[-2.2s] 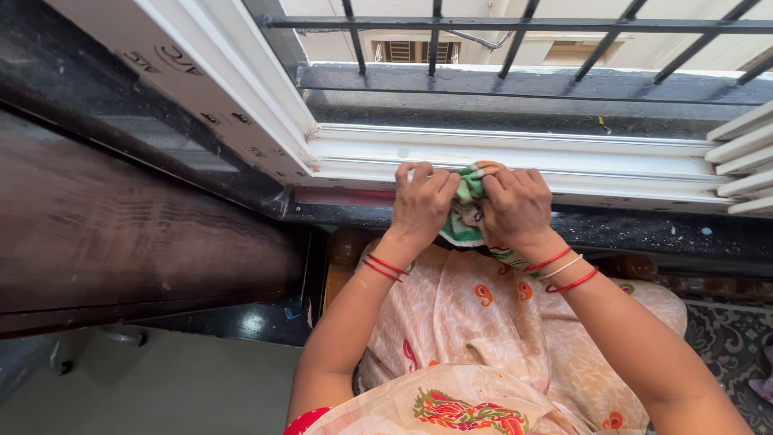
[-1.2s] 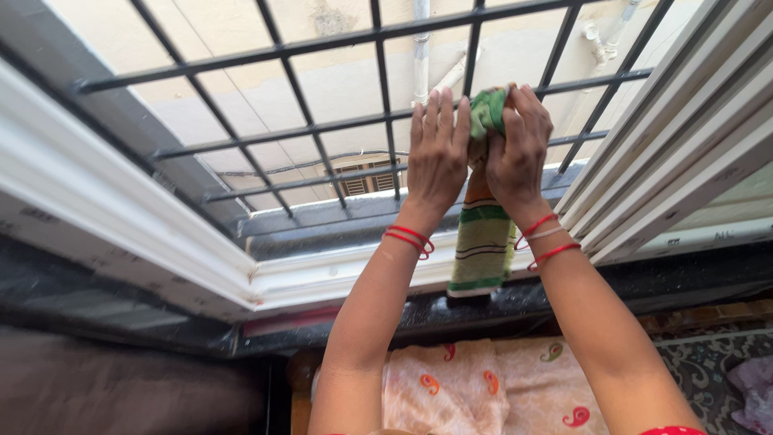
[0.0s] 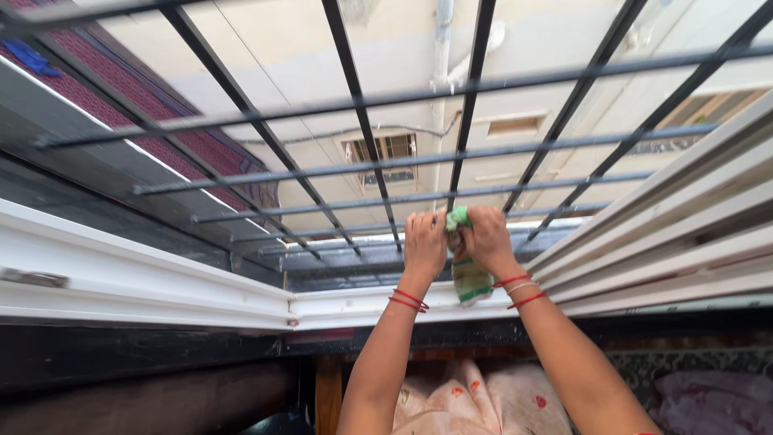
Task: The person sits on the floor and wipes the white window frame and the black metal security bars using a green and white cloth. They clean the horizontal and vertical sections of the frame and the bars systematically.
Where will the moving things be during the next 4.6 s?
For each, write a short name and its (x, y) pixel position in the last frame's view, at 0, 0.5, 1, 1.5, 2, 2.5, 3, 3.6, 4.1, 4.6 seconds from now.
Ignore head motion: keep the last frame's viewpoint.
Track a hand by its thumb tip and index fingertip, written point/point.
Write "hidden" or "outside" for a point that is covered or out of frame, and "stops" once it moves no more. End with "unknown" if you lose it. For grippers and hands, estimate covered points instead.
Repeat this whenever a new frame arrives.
green and white striped cloth: (465, 254) (481, 253) (510, 255) (531, 243) (549, 270) (428, 301) (410, 292) (354, 291) (419, 288) (495, 282)
left hand: (444, 233)/(444, 211) (457, 217)/(457, 196) (480, 207)/(486, 185) (518, 220)/(531, 194) (533, 270)/(543, 258) (357, 294)/(359, 279) (344, 303)/(348, 286) (292, 304)/(290, 287) (369, 292)/(372, 281) (453, 287)/(455, 283)
right hand: (463, 228)/(468, 216) (481, 211)/(484, 199) (512, 206)/(513, 196) (564, 216)/(568, 202) (575, 248)/(579, 243) (389, 281)/(388, 268) (367, 300)/(373, 286) (307, 301)/(306, 291) (378, 295)/(378, 284) (461, 291)/(464, 279)

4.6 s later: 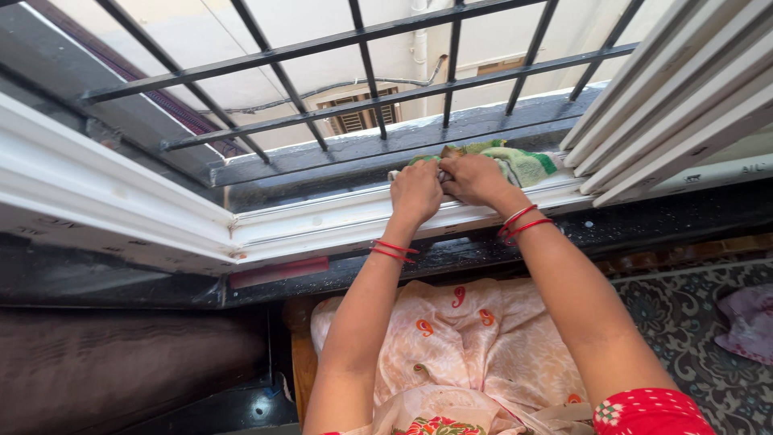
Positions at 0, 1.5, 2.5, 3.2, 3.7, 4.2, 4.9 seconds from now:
green and white striped cloth: (483, 164) (467, 168) (506, 162) (414, 185) (283, 206) (279, 205) (411, 187)
left hand: (433, 174)/(435, 172) (457, 212)/(450, 181) (543, 218)/(525, 188) (440, 225)/(421, 200) (275, 234)/(274, 234) (277, 234)/(277, 232) (449, 204)/(445, 198)
right hand: (444, 186)/(446, 172) (474, 212)/(479, 198) (537, 180)/(541, 172) (439, 197)/(438, 194) (310, 225)/(310, 221) (291, 237)/(287, 225) (466, 192)/(461, 187)

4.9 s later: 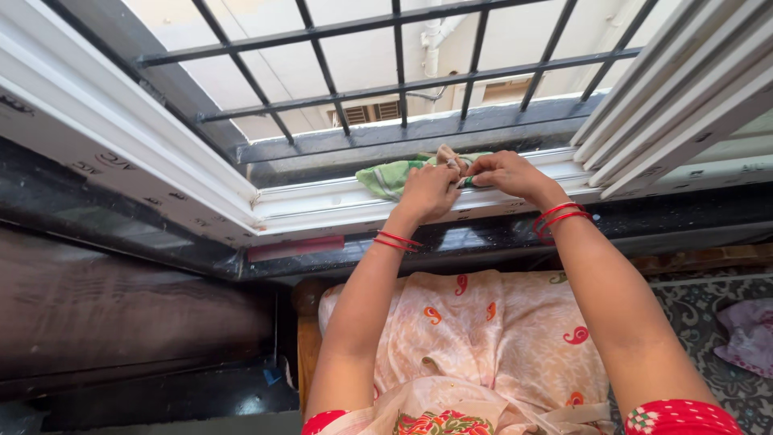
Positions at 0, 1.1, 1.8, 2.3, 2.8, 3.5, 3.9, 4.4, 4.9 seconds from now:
green and white striped cloth: (423, 173) (474, 134) (460, 164) (455, 169) (454, 174) (442, 167) (476, 167) (480, 171) (470, 169)
left hand: (459, 189)/(455, 184) (421, 138)/(422, 129) (437, 192)/(436, 184) (492, 211)/(497, 202) (501, 218)/(505, 203) (481, 212)/(474, 209) (547, 212)/(550, 198) (549, 212)/(547, 205) (503, 223)/(496, 208)
right hand: (476, 180)/(471, 176) (551, 104)/(551, 89) (574, 166)/(568, 162) (562, 179)/(567, 180) (544, 207)/(536, 196) (485, 212)/(487, 196) (561, 203)/(565, 197) (564, 210)/(566, 198) (526, 219)/(521, 197)

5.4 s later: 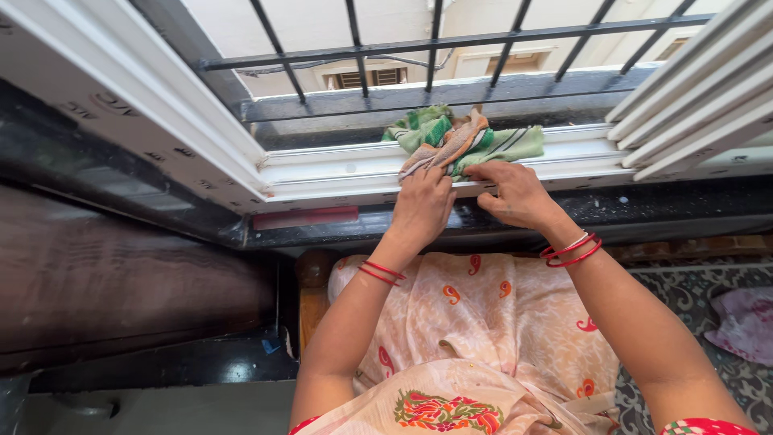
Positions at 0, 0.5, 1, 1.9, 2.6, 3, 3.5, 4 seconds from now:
green and white striped cloth: (459, 143) (417, 149) (401, 149) (323, 152) (342, 146) (361, 145) (366, 136) (299, 154)
left hand: (455, 196)/(448, 187) (403, 198)/(393, 194) (386, 203)/(367, 194) (252, 200)/(244, 181) (291, 199)/(293, 194) (367, 187)/(368, 187) (360, 155)/(349, 132) (252, 156)/(244, 139)
right hand: (483, 196)/(469, 171) (417, 197)/(409, 181) (409, 208)/(395, 182) (275, 217)/(260, 205) (317, 197)/(304, 190) (387, 181)/(383, 182) (384, 137)/(375, 122) (322, 111)/(328, 114)

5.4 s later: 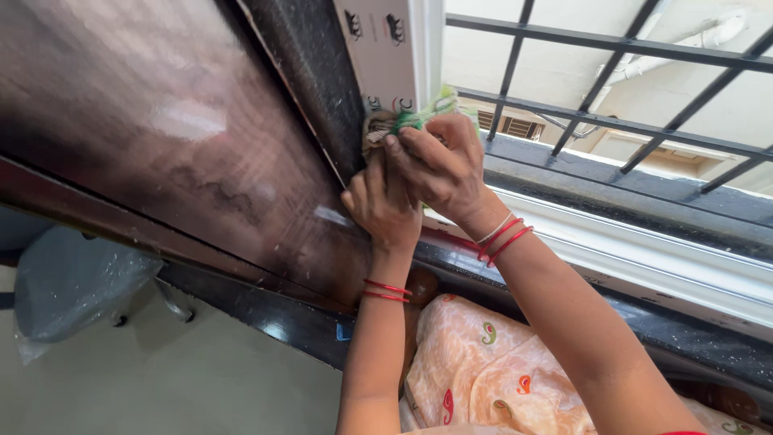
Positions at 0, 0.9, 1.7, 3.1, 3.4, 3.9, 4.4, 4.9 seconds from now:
green and white striped cloth: (405, 126) (423, 189) (417, 192) (452, 192) (448, 165) (469, 220) (434, 197) (438, 236)
left hand: (411, 164)/(390, 139) (422, 225)/(410, 202) (427, 221)/(401, 200) (372, 162)/(366, 148) (379, 143)/(363, 123) (434, 138)/(408, 105) (426, 190)/(418, 173) (425, 211)/(415, 194)
right hand: (398, 161)/(386, 141) (417, 222)/(403, 206) (411, 226)/(398, 207) (498, 129)/(498, 123) (481, 108)/(472, 85) (422, 136)/(422, 83) (433, 182)/(426, 166) (429, 207)/(429, 190)

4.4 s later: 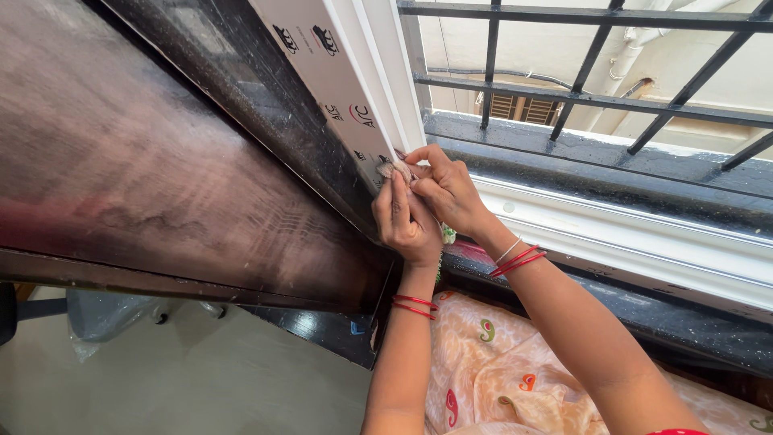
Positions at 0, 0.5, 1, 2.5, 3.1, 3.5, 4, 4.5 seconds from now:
green and white striped cloth: (417, 193) (429, 230) (413, 182) (429, 200) (470, 211) (435, 173) (433, 43) (474, 112)
left hand: (408, 187)/(397, 172) (413, 207)/(401, 191) (422, 192)/(400, 168) (451, 185)/(411, 161) (422, 178)/(408, 168) (477, 167)/(429, 134) (449, 147)/(394, 87) (460, 128)/(446, 114)
right hand: (415, 178)/(408, 163) (419, 201)/(417, 185) (427, 162)/(436, 150) (407, 163)/(410, 166) (406, 161)/(420, 186) (451, 116)/(440, 108) (453, 12)/outside (473, 32)/(474, 18)

